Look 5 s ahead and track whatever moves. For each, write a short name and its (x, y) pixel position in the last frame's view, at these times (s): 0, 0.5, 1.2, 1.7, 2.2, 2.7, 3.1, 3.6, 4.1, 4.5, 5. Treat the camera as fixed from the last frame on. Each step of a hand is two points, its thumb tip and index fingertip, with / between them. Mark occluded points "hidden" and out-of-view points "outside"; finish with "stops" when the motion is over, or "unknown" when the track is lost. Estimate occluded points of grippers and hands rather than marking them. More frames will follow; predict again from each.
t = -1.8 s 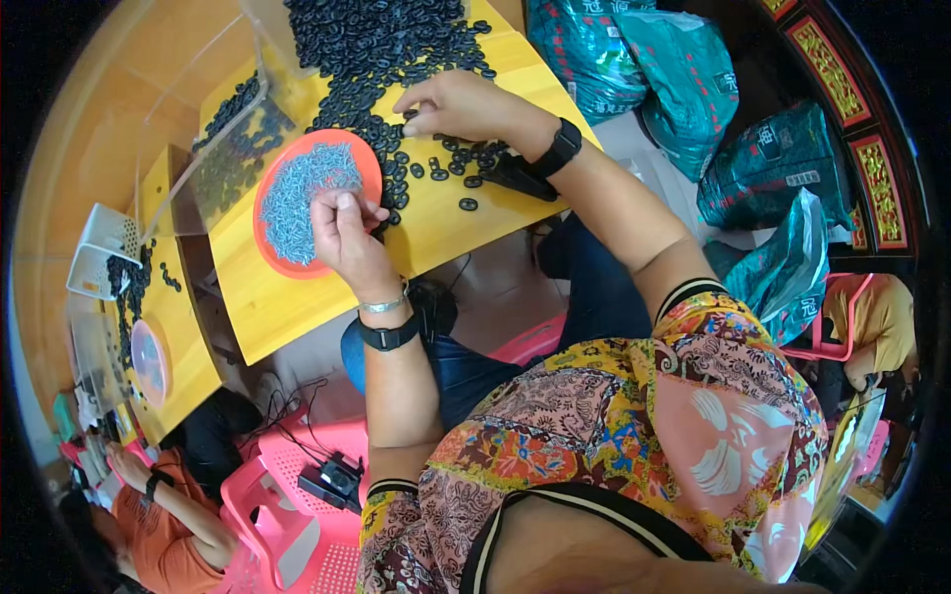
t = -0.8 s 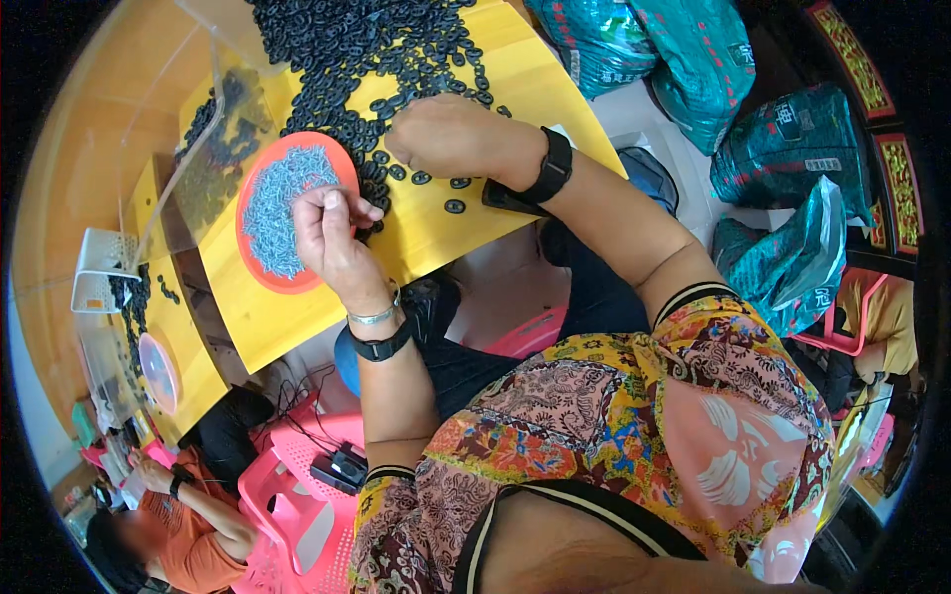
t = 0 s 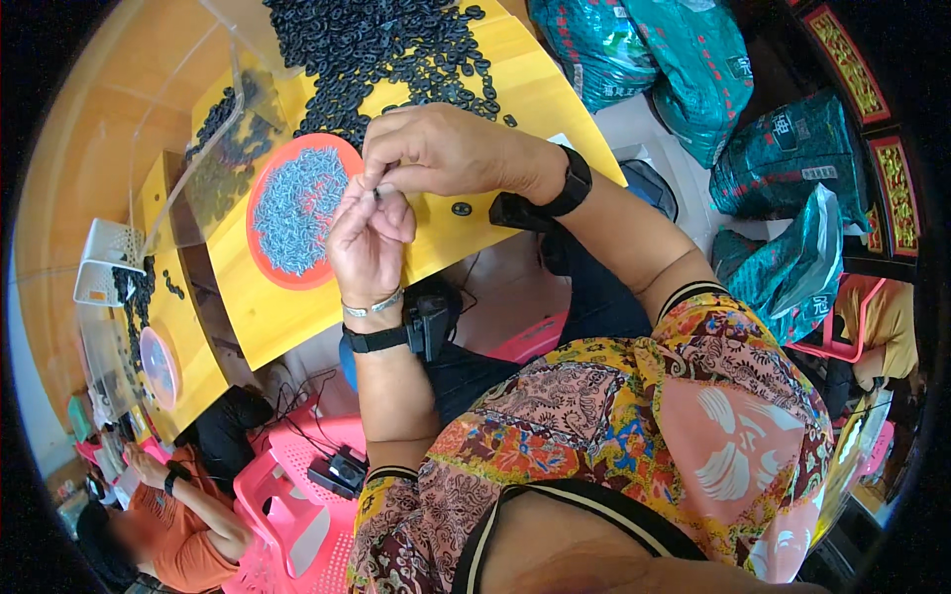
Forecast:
black oval plastic shell: (373, 186) (383, 170) (394, 178) (402, 170) (366, 173) (370, 175) (375, 175) (381, 183) (357, 182) stops
small silver metal pin: hidden hidden hidden hidden hidden (368, 157) (371, 169) (377, 182) (356, 181) stops
black oval plastic shell: hidden hidden hidden hidden hidden hidden hidden hidden hidden (404, 158) (383, 160)
left hand: (359, 184)/(381, 168) (384, 174)/(396, 179) (383, 184)/(393, 186) (394, 176)/(401, 178) (368, 176)/(374, 179) (372, 177)/(381, 184) (376, 178)/(384, 188) (381, 180)/(393, 193) (352, 184)/(362, 186) stops
right hand: (386, 188)/(379, 182) (395, 173)/(400, 167) (356, 176)/(357, 164) (337, 175)/(338, 168) (367, 144)/(374, 146) (373, 154)/(392, 159) (377, 165)/(387, 163) (381, 181)/(399, 171) (437, 176)/(435, 161) (419, 167)/(414, 156) (394, 165)/(387, 151)

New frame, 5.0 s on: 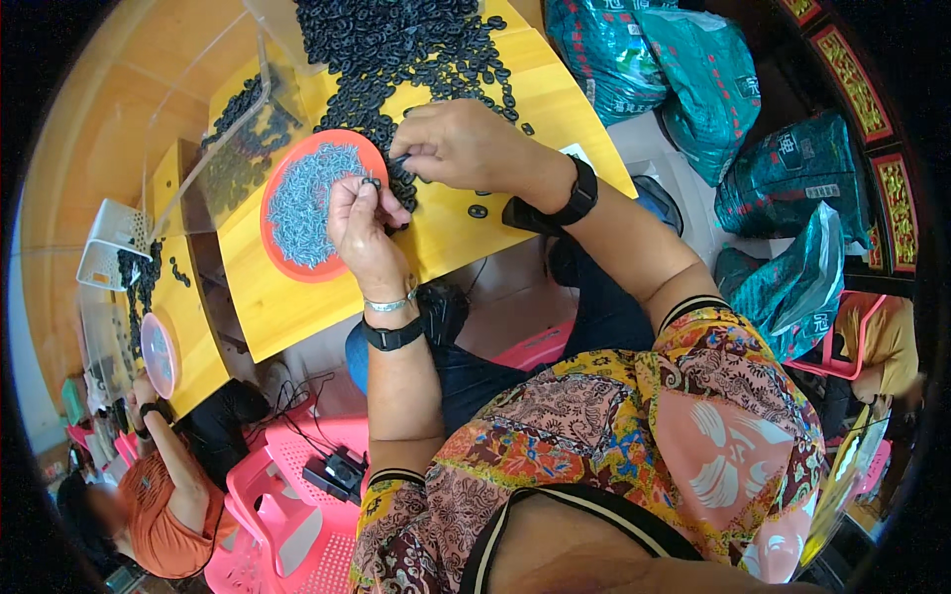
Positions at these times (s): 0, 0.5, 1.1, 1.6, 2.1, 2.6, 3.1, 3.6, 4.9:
black oval plastic shell: (370, 183) (377, 182) (381, 180) (376, 184) (383, 176) (385, 181) stops
black oval plastic shell: (400, 160) (389, 163) (384, 165) (379, 175) (384, 167) (388, 174) (388, 173) (390, 166) (389, 174)
left hand: (364, 183)/(374, 186) (371, 182)/(383, 187) (378, 183)/(388, 189) (371, 184)/(381, 187) (379, 179)/(392, 187) stops
right hand: (411, 166)/(404, 152) (400, 153)/(391, 154) (395, 166)/(387, 158) (394, 190)/(387, 175) (397, 187)/(386, 165) (400, 194)/(386, 174) (405, 191)/(382, 173) (406, 169)/(389, 159) (404, 196)/(393, 173)

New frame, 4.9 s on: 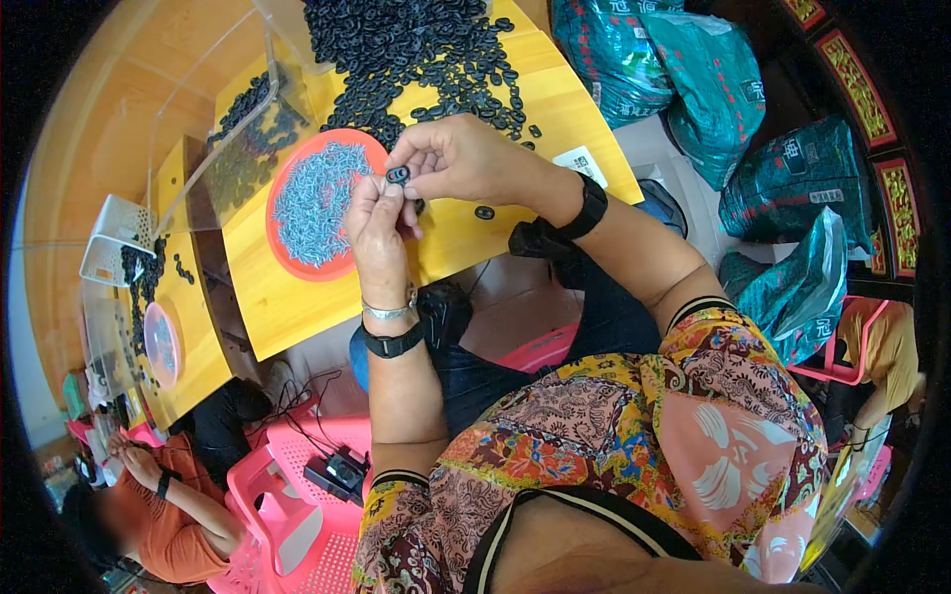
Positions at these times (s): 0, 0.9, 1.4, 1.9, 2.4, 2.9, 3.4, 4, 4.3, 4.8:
black oval plastic shell: (397, 181) (393, 203) (417, 181) hidden hidden hidden hidden hidden hidden hidden
black oval plastic shell: (397, 174) (395, 194) (418, 174) hidden hidden hidden hidden hidden hidden hidden
left hand: (392, 184)/(401, 194) (383, 204)/(383, 195) (407, 187)/(412, 186) (388, 176)/(400, 185) (338, 185)/(358, 192) (336, 184)/(356, 191) unknown
right hand: (412, 196)/(401, 173) (408, 217)/(386, 195) (427, 192)/(412, 180) (318, 38)/(303, 19) (439, 113)/(433, 103) (443, 121)/(447, 107) (450, 119)/(450, 117) (446, 118)/(449, 115) (443, 121)/(446, 117) (402, 145)/(403, 137)

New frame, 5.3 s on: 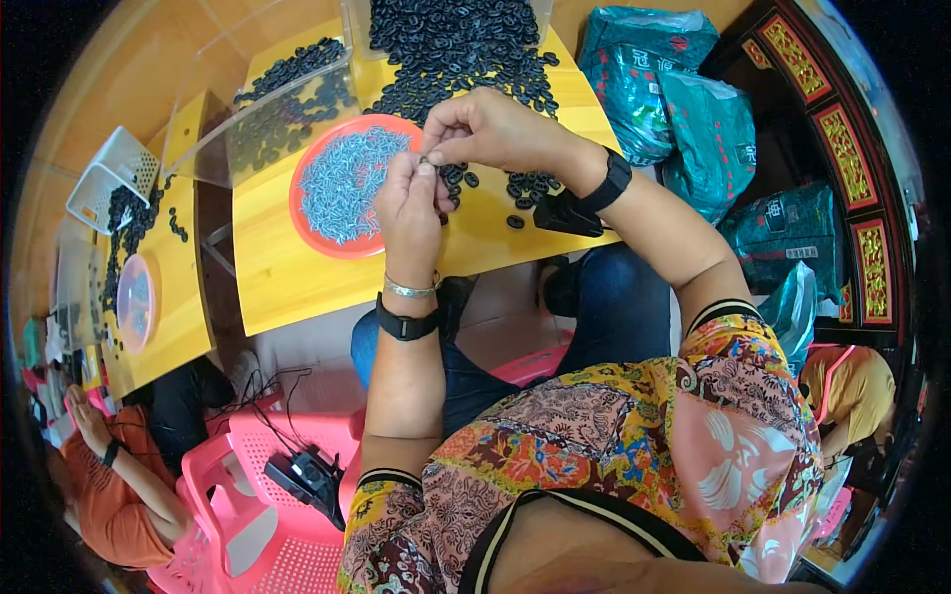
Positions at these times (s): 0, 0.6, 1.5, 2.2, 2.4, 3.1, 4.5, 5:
black oval plastic shell: (425, 160) (364, 171) (349, 175) (424, 171) (431, 173) (441, 175) (439, 177) (433, 177)
small silver metal pin: hidden hidden (376, 153) (444, 145) (443, 151) (444, 167) stops
left hand: (426, 163)/(437, 171) (354, 173)/(369, 178) (340, 179)/(355, 178) (418, 172)/(429, 180) (427, 174)/(436, 182) (438, 177)/(447, 187) (436, 179)/(443, 190) (430, 179)/(440, 186)
right hand: (432, 159)/(429, 155) (389, 186)/(390, 188) (381, 157)/(380, 148) (454, 137)/(442, 137) (453, 142)/(445, 144) (451, 161)/(451, 165) (447, 175)/(438, 173) (451, 174)/(456, 171)

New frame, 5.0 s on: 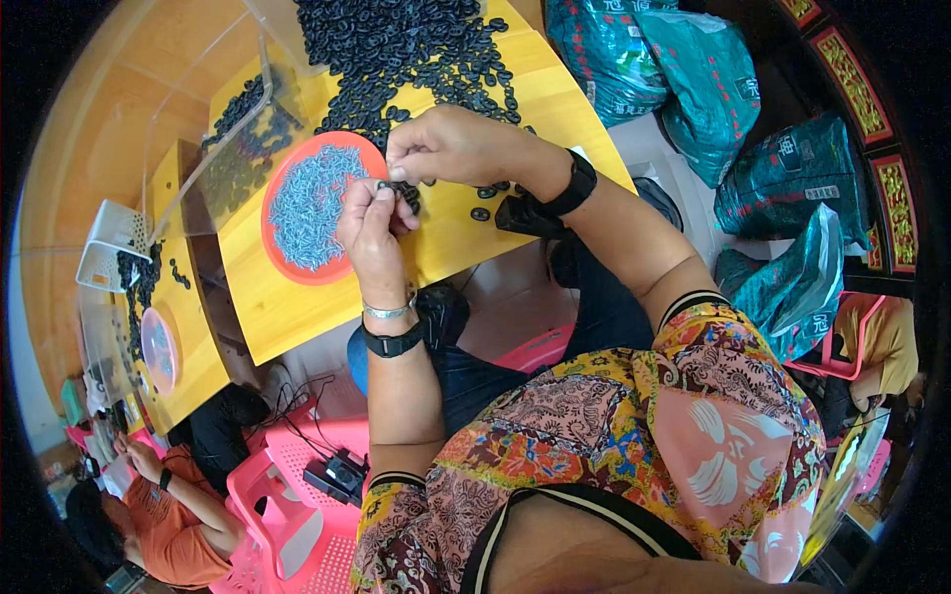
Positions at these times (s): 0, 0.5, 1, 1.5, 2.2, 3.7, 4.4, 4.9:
black oval plastic shell: (386, 186) (392, 182) (390, 185) (374, 186) (349, 191) (366, 189) (375, 189) (403, 187)
small silver metal pin: (391, 177) (391, 173) (388, 181) (371, 183) (348, 188) (364, 188) (373, 186) (402, 184)
black oval plastic shell: hidden hidden hidden hidden (468, 161) (411, 163) stops
left hand: (383, 189)/(395, 193) (392, 186)/(400, 193) (389, 188)/(398, 197) (373, 187)/(386, 197) (344, 194)/(356, 196) (363, 191)/(371, 194) (369, 189)/(382, 193) (399, 189)/(409, 198)
right hand: (400, 181)/(408, 174) (399, 166)/(405, 161) (394, 179)/(403, 171) (390, 165)/(392, 167) (478, 161)/(473, 149) (420, 171)/(408, 159) stops

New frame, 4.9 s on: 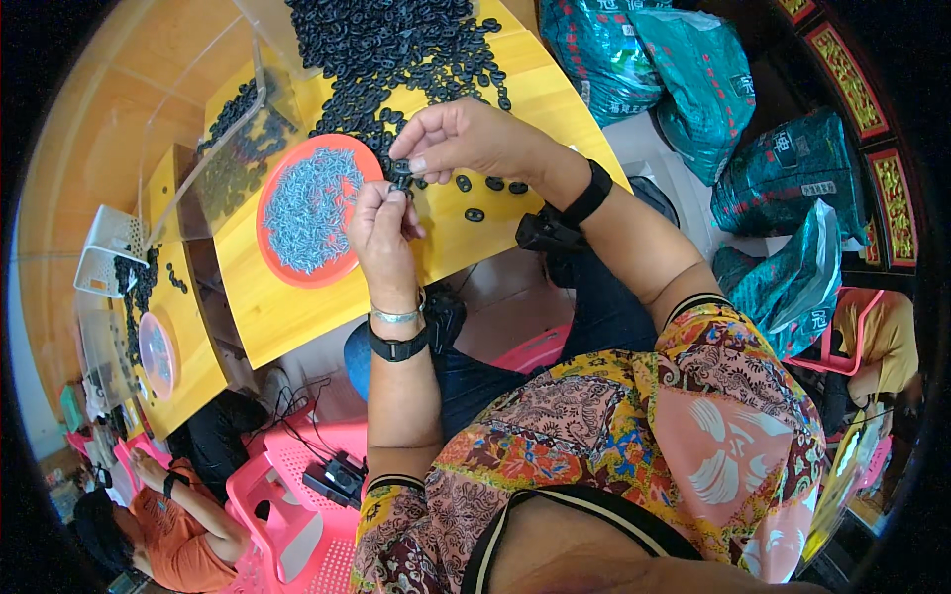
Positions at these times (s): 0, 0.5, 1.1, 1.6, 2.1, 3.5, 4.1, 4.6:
right hand: (412, 169)/(395, 161) (407, 172)/(405, 165) (406, 161)/(402, 160) (406, 167)/(404, 163) (408, 172)/(403, 164) (409, 157)/(405, 162) (405, 184)/(395, 176) (404, 197)/(394, 181)

